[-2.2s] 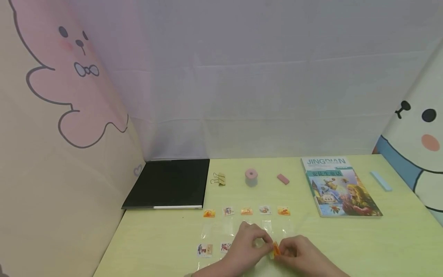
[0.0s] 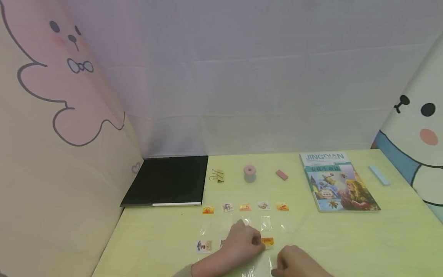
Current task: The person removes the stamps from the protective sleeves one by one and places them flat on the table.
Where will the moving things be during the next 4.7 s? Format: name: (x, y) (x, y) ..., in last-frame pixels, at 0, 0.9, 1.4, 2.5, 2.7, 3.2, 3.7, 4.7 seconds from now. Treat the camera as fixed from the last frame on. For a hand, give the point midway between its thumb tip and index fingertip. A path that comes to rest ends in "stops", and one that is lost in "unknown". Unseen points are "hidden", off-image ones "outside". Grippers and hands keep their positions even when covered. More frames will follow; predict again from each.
left hand: (261, 250) (260, 252) (262, 249) (296, 250) (296, 251) (295, 253) (295, 252) (293, 244)
right hand: (277, 275) (277, 276) (279, 271) (301, 254) (299, 255) (298, 257) (298, 252) (295, 244)

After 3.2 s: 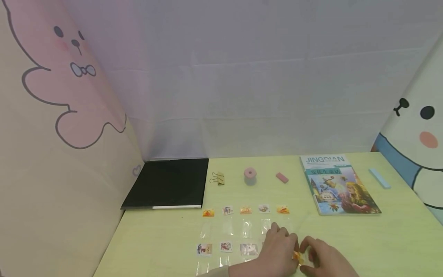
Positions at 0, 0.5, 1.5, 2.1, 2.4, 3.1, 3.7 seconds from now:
yellow-orange stamp: (298, 258) (301, 261) (296, 249) (294, 244) (288, 232) (290, 249) (291, 252)
clear plastic stamp sleeve: (300, 259) (300, 263) (297, 252) (296, 249) (295, 249) (298, 267) (297, 270)
left hand: (295, 257) (295, 255) (294, 247) (291, 236) (285, 226) (284, 248) (282, 256)
right hand: (298, 260) (299, 255) (296, 247) (297, 249) (299, 250) (303, 267) (301, 272)

